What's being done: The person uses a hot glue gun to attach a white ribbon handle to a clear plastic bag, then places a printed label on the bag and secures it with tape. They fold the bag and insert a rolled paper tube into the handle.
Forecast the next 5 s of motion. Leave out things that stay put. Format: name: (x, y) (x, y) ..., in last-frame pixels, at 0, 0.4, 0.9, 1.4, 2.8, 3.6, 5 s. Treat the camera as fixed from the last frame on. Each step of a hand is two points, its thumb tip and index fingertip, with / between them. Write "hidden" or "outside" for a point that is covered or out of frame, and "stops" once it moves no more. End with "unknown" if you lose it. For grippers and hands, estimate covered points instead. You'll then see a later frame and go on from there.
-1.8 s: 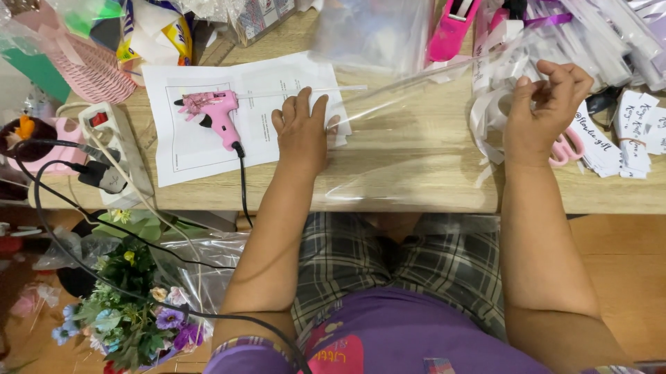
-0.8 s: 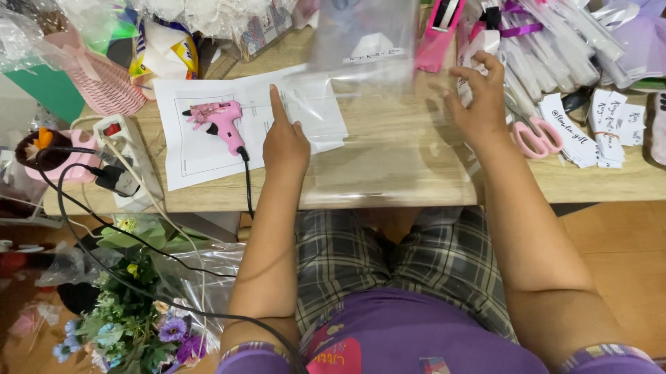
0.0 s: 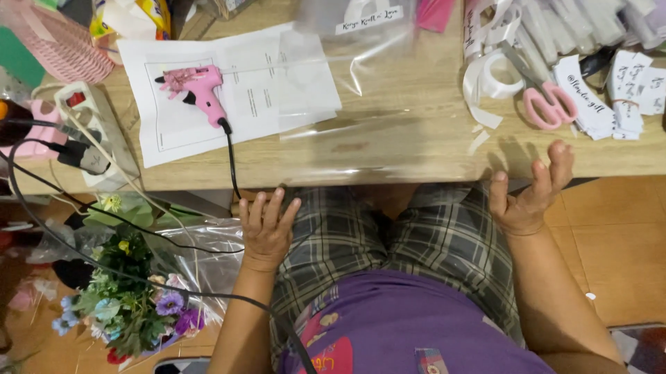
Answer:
clear plastic bag with white ribbon handles and labels: (380, 119) (380, 120) (375, 118) (375, 120) (374, 119) (373, 135) (371, 154)
left hand: (284, 214)/(301, 200) (274, 206)/(303, 212) (311, 207)/(312, 201) (303, 204)/(308, 202) (359, 190)/(371, 172) (344, 193)/(354, 184) (342, 174)/(348, 180)
right hand: (496, 174)/(530, 159) (472, 195)/(479, 201) (451, 206)/(454, 192) (492, 180)/(485, 189) (409, 188)/(414, 174) (415, 197)/(405, 173) (422, 197)/(422, 169)

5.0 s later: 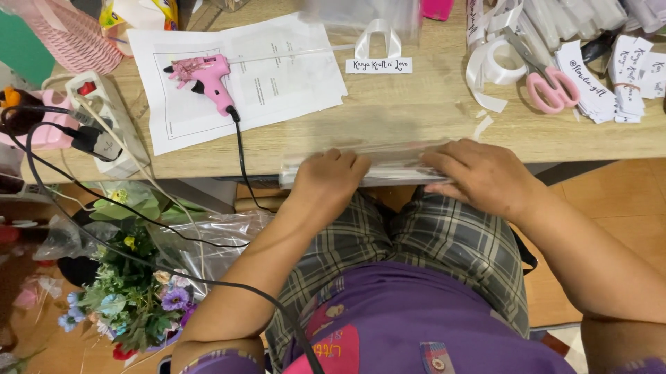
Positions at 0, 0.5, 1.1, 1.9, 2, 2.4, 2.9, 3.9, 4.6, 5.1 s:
clear plastic bag with white ribbon handles and labels: (377, 145) (377, 151) (379, 153) (377, 158) (379, 159) (376, 162) (376, 171) (376, 118) (387, 94) (357, 131)
left hand: (348, 166)/(353, 172) (355, 180)/(355, 166) (359, 175)/(355, 164) (358, 177)/(355, 160) (358, 177)/(353, 164) (356, 175)/(351, 166) (349, 181)/(355, 161) (365, 136)/(380, 125) (401, 167)/(379, 128) (390, 144)/(380, 121)
right hand: (428, 188)/(428, 160) (431, 191)/(424, 164) (433, 189)/(426, 161) (431, 185)/(429, 169) (431, 188)/(428, 165) (433, 188)/(429, 160) (429, 209)/(427, 169) (456, 146)/(454, 131) (448, 160)/(457, 140) (418, 203)/(427, 179)

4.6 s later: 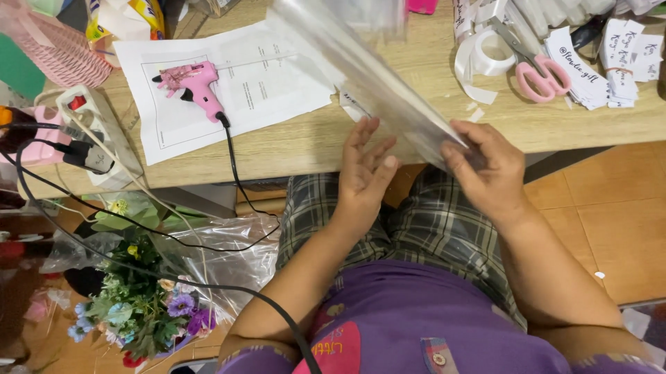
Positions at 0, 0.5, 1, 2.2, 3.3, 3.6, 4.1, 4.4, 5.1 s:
clear plastic bag with white ribbon handles and labels: (375, 85) (345, 124) (342, 119) (339, 115) (338, 121) (337, 114) (340, 124) (340, 123) (335, 123)
left hand: (390, 158)/(367, 120) (378, 134)/(367, 113) (371, 134)/(360, 114) (366, 113)/(365, 105) (362, 107)/(359, 104) (364, 107)/(361, 103) (360, 106)/(359, 105) (356, 107)/(359, 113) (348, 105)/(352, 114)
right hand: (439, 149)/(447, 128) (410, 193)/(418, 169) (409, 200)/(417, 175) (446, 242)/(401, 172) (404, 230)/(411, 173) (427, 231)/(401, 176) (409, 242)/(412, 180) (405, 257)/(400, 187) (429, 253)/(406, 183)

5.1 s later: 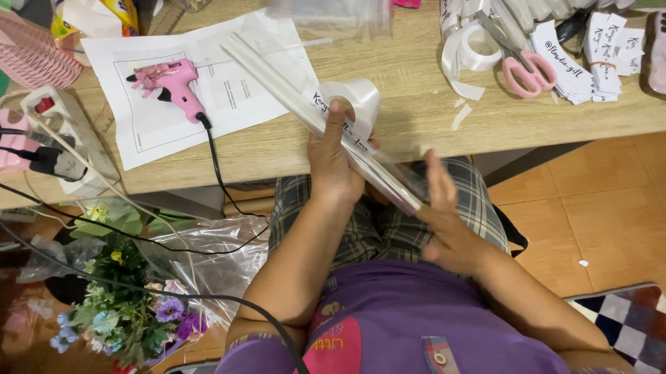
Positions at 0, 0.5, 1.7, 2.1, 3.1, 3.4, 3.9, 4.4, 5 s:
clear plastic bag with white ribbon handles and labels: (323, 119) (327, 122) (321, 121) (333, 113) (393, 194) (411, 217) (412, 250) (488, 156) (369, 120)
left hand: (336, 100)/(340, 110) (337, 99)/(343, 112) (334, 98)/(335, 108) (344, 101)/(349, 113) (364, 182)/(376, 186) (394, 240)/(390, 227) (389, 276)/(396, 273) (335, 158)/(385, 162) (406, 118)/(404, 125)
right hand: (422, 250)/(397, 180) (399, 258)/(394, 185) (393, 252)/(400, 188) (434, 264)/(406, 217) (516, 229)/(509, 187) (536, 256)/(501, 206) (507, 250)/(496, 221) (638, 168)/(617, 172) (439, 209)/(445, 185)

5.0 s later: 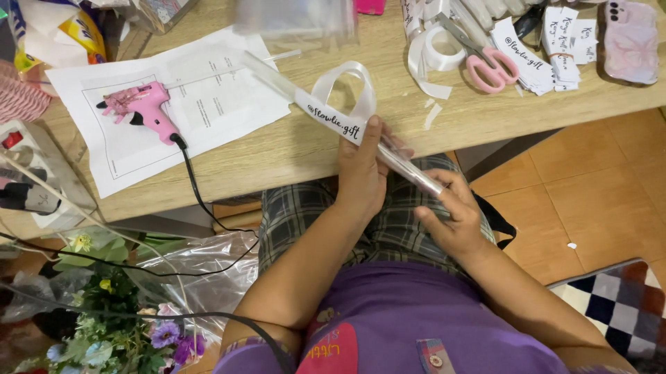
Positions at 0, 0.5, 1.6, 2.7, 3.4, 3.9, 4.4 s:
clear plastic bag with white ribbon handles and labels: (341, 123) (340, 114) (322, 106) (315, 101) (440, 150) (438, 171) (441, 164)
left hand: (377, 118)/(376, 124) (380, 117)/(374, 120) (360, 112)/(354, 114) (367, 119)/(358, 120) (381, 182)/(392, 162) (412, 241)/(419, 209) (414, 205)/(421, 205)
right hand: (417, 203)/(421, 180) (406, 213)/(414, 173) (417, 233)/(405, 176) (385, 244)/(392, 183) (506, 157)/(501, 116) (469, 149)/(472, 133) (473, 137)/(479, 123)

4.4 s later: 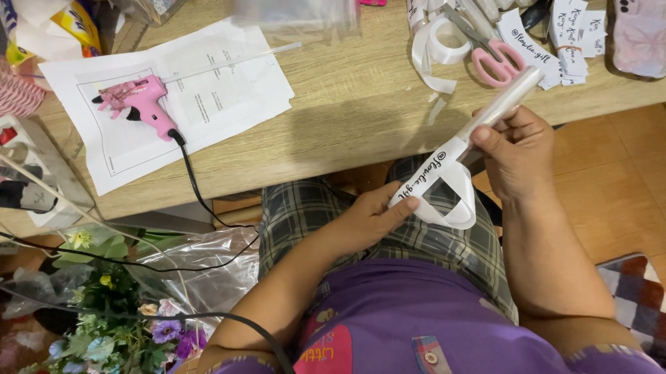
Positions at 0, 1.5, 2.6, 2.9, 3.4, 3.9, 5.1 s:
clear plastic bag with white ribbon handles and labels: (442, 159) (442, 144) (403, 171) (386, 161) (386, 167) (393, 175) (414, 134)
left hand: (415, 202)/(422, 201) (438, 175)/(428, 161) (404, 183)/(397, 159) (375, 158)/(389, 149) (377, 168)/(383, 157) (385, 187)/(392, 161) (379, 166)/(363, 138)
right hand: (476, 131)/(482, 117) (447, 162)/(452, 110) (554, 160)/(521, 139) (552, 141)/(517, 144) (525, 179)/(507, 155) (515, 192)/(510, 159) (538, 148)/(550, 167)

